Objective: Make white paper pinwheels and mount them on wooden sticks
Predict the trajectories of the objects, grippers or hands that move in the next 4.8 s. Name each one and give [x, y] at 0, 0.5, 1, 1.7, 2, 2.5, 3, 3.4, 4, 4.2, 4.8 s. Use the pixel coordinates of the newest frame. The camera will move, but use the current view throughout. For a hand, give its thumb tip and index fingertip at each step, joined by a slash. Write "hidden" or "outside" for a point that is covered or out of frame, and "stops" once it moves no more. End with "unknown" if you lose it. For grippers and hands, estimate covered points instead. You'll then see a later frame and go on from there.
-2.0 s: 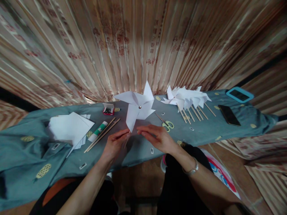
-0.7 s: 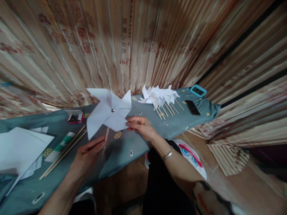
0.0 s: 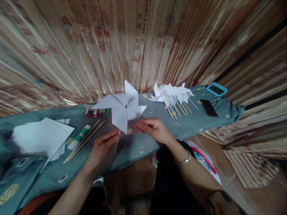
right hand: [136, 126]/[133, 130] [153, 108]/[151, 109] [146, 111]/[145, 107] [146, 112]/[147, 109] [145, 114]/[145, 112] [137, 121]/[138, 121] [130, 129]/[131, 130] [129, 131]/[128, 132] [146, 113]/[143, 108] [146, 114]/[143, 108] [139, 121]/[136, 120]

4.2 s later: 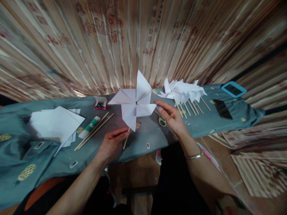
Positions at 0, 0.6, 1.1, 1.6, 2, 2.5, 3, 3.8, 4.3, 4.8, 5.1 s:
white paper pinwheel on wooden stick: [137, 103] [136, 103] [137, 103] [137, 104] [136, 103] [136, 103] [137, 103] [138, 104] [140, 100] [146, 88] [159, 90]
left hand: [131, 133]/[129, 129] [131, 133]/[129, 128] [132, 133]/[131, 128] [132, 133]/[130, 129] [131, 133]/[129, 129] [131, 133]/[130, 128] [132, 133]/[131, 128] [135, 133]/[134, 129] [137, 135]/[133, 127] [137, 137]/[134, 128] [138, 138]/[135, 130]
right hand: [158, 108]/[154, 103] [150, 116]/[147, 114] [143, 122]/[138, 121] [140, 126]/[133, 124] [163, 107]/[160, 102] [153, 115]/[147, 112] [146, 121]/[140, 120] [133, 128]/[132, 127] [134, 122]/[136, 123] [152, 106]/[153, 108] [164, 104]/[165, 106]

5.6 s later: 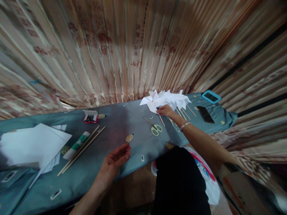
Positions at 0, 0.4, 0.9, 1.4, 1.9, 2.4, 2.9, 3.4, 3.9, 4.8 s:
square white paper sheet: [48, 145] [48, 145] [48, 145] [48, 145] [45, 147] [36, 145] [91, 131] [126, 154] [121, 148] [118, 149]
left hand: [130, 154]/[128, 146] [129, 160]/[128, 151] [135, 174]/[136, 172] [139, 177]/[142, 169] [145, 192]/[148, 179] [142, 189]/[147, 179] [128, 176]/[134, 172] [127, 176]/[130, 164] [121, 164]/[124, 160] [128, 182]/[127, 162]
right hand: [157, 112]/[157, 114] [160, 113]/[161, 114] outside outside [59, 144]/[59, 139] [54, 136]/[55, 133] [107, 129]/[113, 123] [142, 161]/[144, 155] [132, 149]/[130, 148] [118, 140]/[117, 139]

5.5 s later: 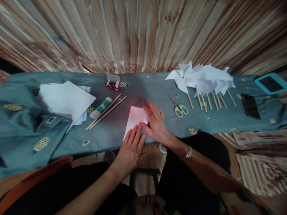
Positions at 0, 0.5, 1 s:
left hand: [144, 150]/[146, 134] [137, 152]/[141, 137] [127, 154]/[125, 137]
right hand: [140, 122]/[142, 107] [160, 112]/[163, 99] [159, 111]/[157, 100]

